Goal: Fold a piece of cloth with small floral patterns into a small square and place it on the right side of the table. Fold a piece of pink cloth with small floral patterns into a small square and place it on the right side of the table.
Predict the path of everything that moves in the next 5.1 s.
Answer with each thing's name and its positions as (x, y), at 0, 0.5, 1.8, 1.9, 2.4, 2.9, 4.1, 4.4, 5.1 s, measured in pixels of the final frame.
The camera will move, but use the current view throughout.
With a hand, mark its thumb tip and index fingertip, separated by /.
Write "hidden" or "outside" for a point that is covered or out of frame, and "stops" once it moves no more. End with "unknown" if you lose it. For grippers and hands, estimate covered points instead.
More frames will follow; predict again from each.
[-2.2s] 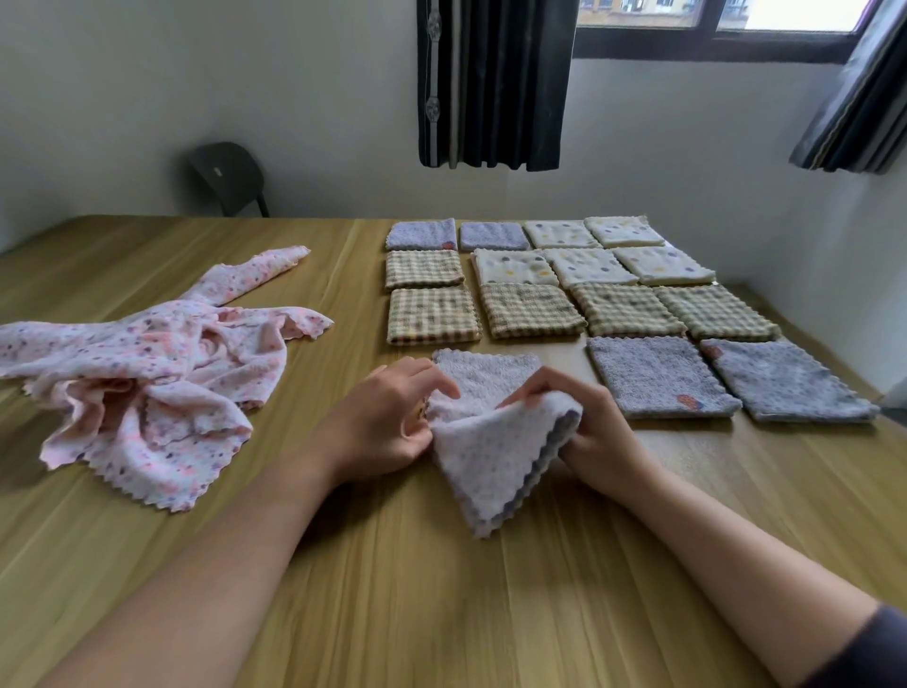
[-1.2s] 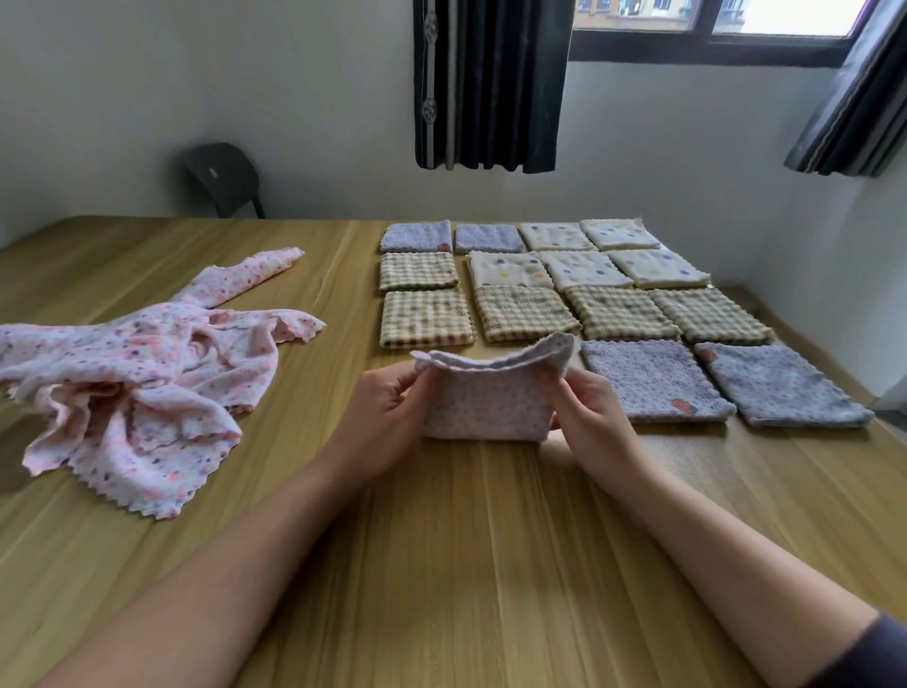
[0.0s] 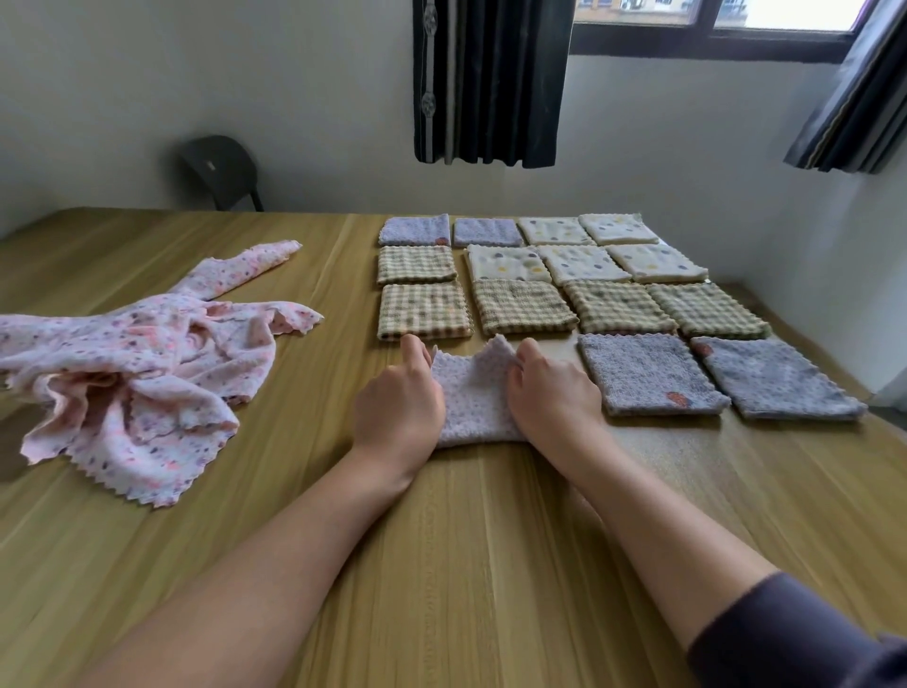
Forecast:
lavender floral cloth: (475, 397) (473, 397) (547, 369) (538, 371) stops
pink floral cloth: (238, 346) (238, 346) (238, 346) (238, 346) (242, 362) (310, 408) (366, 551) (372, 594) (372, 425)
left hand: (420, 364)/(419, 353) (458, 391)/(450, 364) (254, 350)/(260, 361) (243, 343)/(235, 375) (228, 344)/(230, 319) (238, 360)/(237, 341) (295, 568)/(294, 562) (245, 582)/(256, 585) (216, 301)/(249, 309)
right hand: (519, 353)/(523, 360) (486, 382)/(467, 374) (447, 400)/(435, 367) (422, 405)/(411, 379) (301, 351)/(296, 355) (438, 432)/(418, 437) (512, 595)/(515, 591) (519, 623)/(551, 627) (564, 299)/(537, 306)

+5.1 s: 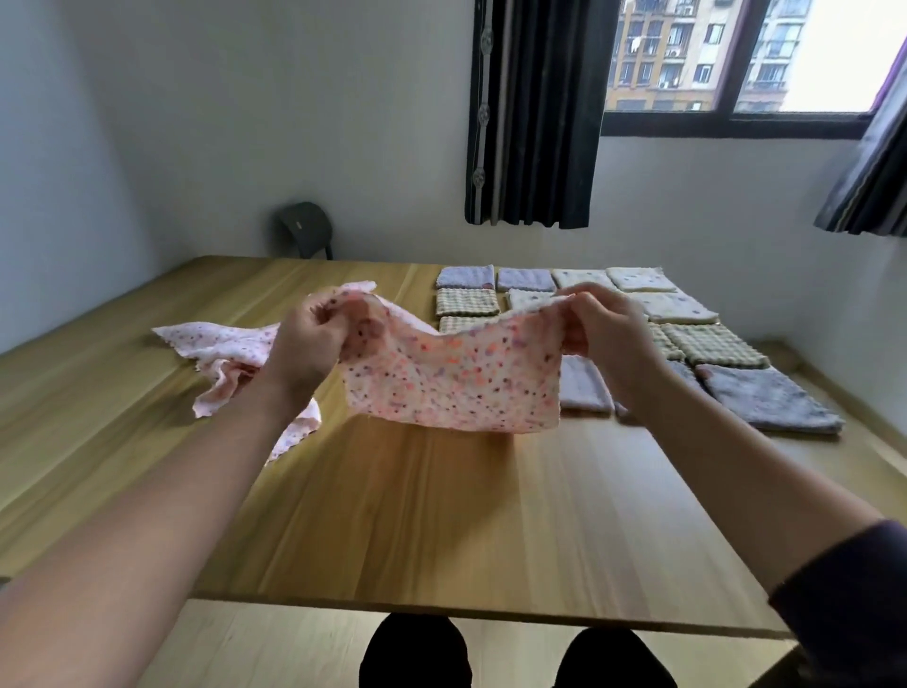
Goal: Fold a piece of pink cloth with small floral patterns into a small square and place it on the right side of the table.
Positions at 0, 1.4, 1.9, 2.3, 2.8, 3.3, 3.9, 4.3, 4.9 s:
pink floral cloth: (451, 372) (427, 295) (427, 451) (428, 444) (426, 443) (431, 443) (411, 485) (434, 471) (424, 518)
left hand: (358, 301)/(377, 306) (351, 203)/(365, 211) (318, 437)/(345, 442) (343, 399)/(339, 423) (359, 390)/(343, 409) (422, 438)/(421, 396) (400, 446)/(381, 448) (418, 535)/(432, 452) (372, 577)/(407, 548)
right hand: (574, 309)/(554, 311) (528, 273)/(526, 272) (519, 449)/(510, 455) (519, 410)/(521, 424) (512, 405)/(515, 400) (445, 452)/(450, 411) (452, 446)/(437, 435) (470, 475)/(440, 436) (475, 601)/(441, 552)

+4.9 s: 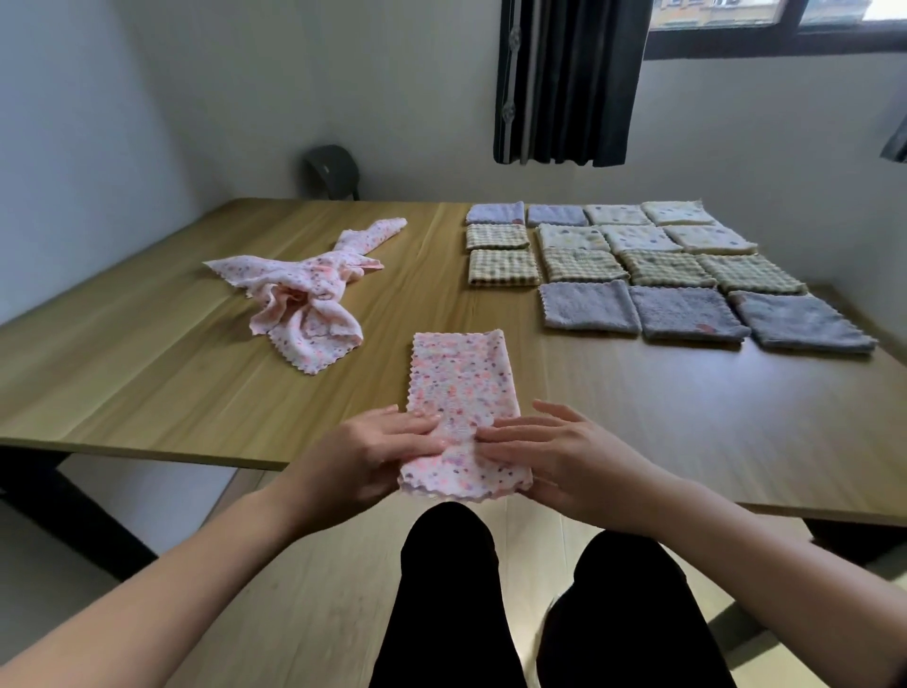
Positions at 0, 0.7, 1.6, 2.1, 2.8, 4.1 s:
pink floral cloth: (462, 409) (458, 364) (463, 362) (474, 332) (492, 307) (486, 310)
left hand: (417, 457)/(446, 437) (419, 339)/(412, 355) (459, 361)/(443, 326) (470, 331)/(455, 302) (484, 302)/(473, 272) (470, 291)/(463, 305)
right hand: (506, 477)/(476, 440) (496, 335)/(502, 348) (483, 363)/(475, 337) (493, 331)/(490, 308) (505, 306)/(500, 281) (507, 291)/(492, 289)

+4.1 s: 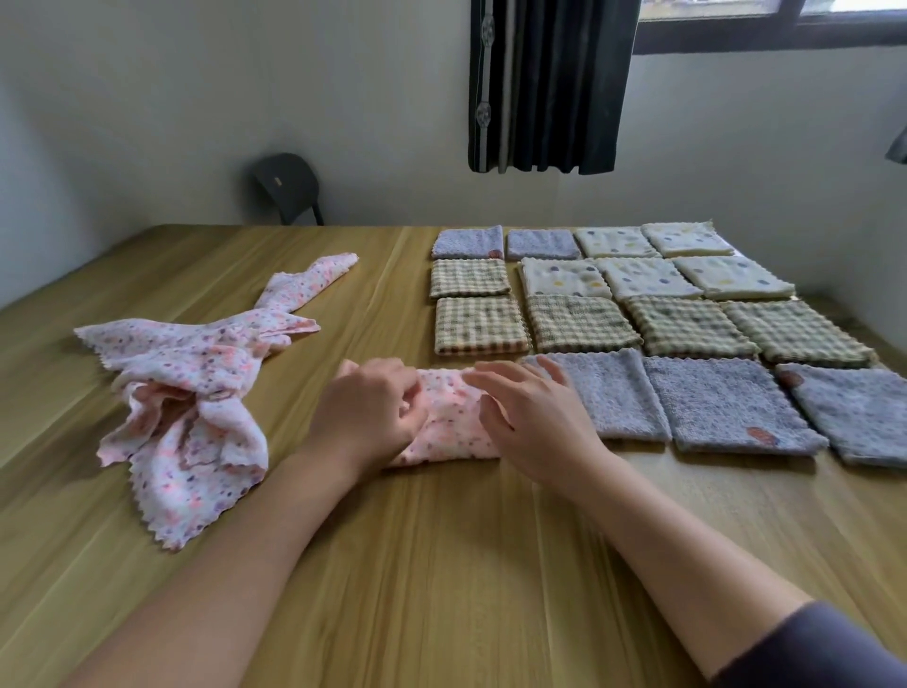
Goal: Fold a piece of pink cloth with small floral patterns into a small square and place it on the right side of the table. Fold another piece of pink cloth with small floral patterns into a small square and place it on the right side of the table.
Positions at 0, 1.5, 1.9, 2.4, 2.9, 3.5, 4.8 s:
left hand: (425, 395)/(419, 402) (439, 408)/(466, 379) (442, 411)/(466, 377) (451, 416)/(468, 375) (460, 458)/(475, 374) (405, 384)/(395, 340) (272, 360)/(253, 345)
right hand: (480, 393)/(460, 380) (453, 459)/(474, 490) (464, 467)/(474, 475) (489, 457)/(494, 455) (527, 439)/(524, 452) (462, 405)/(454, 357) (316, 310)/(287, 285)

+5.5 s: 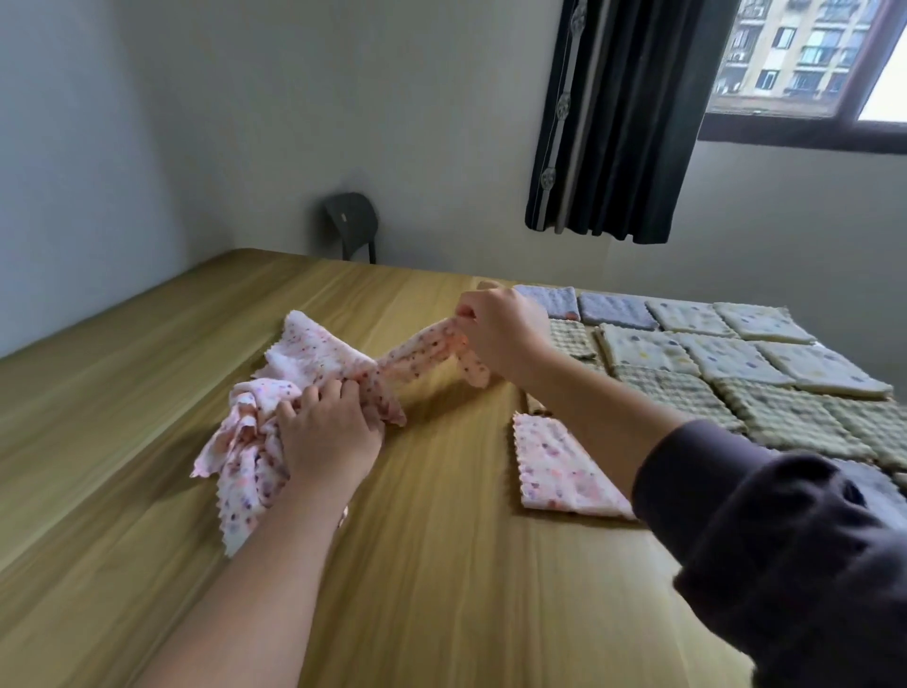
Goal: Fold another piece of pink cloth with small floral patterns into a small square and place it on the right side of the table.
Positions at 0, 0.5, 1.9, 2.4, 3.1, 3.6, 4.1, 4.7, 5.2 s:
pink floral cloth: (432, 349) (657, 493) (671, 586) (696, 617) (743, 682) outside outside outside outside
left hand: (369, 405)/(352, 399) (595, 473)/(579, 442) (594, 471)/(593, 475) (532, 458)/(564, 459) (518, 535)/(561, 507) (557, 519)/(545, 506) outside outside outside
right hand: (469, 310)/(464, 318) (686, 410)/(682, 418) (607, 621)/(626, 577) (718, 522)/(752, 555) (806, 578)/(768, 546) (903, 628)/(840, 586) outside outside outside

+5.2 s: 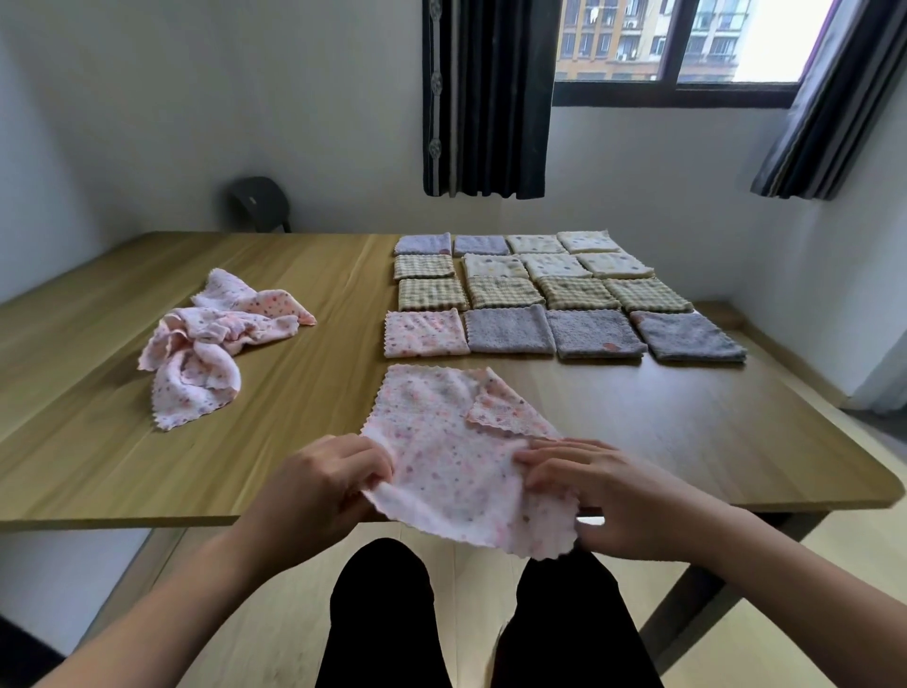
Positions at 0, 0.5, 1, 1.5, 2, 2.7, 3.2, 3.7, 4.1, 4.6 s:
pink floral cloth: (468, 457) (473, 457) (474, 448) (476, 434) (474, 419) (474, 405) (472, 401) (479, 433) (490, 437) (479, 443)
left hand: (375, 485)/(382, 483) (372, 480)/(385, 484) (384, 488)/(388, 485) (386, 448)/(379, 459) (379, 392)/(394, 394) (386, 352)/(388, 359) (463, 393)/(464, 357) (447, 403)/(439, 388) (445, 487)/(457, 421) (425, 499)/(440, 463)
right hand: (553, 524)/(522, 481) (562, 535)/(507, 436) (542, 418)/(535, 382) (538, 564)/(509, 476) (561, 397)/(555, 420) (543, 364)/(553, 374) (482, 399)/(493, 363) (533, 403)/(506, 378) (501, 536)/(467, 444) (516, 482)/(479, 470)

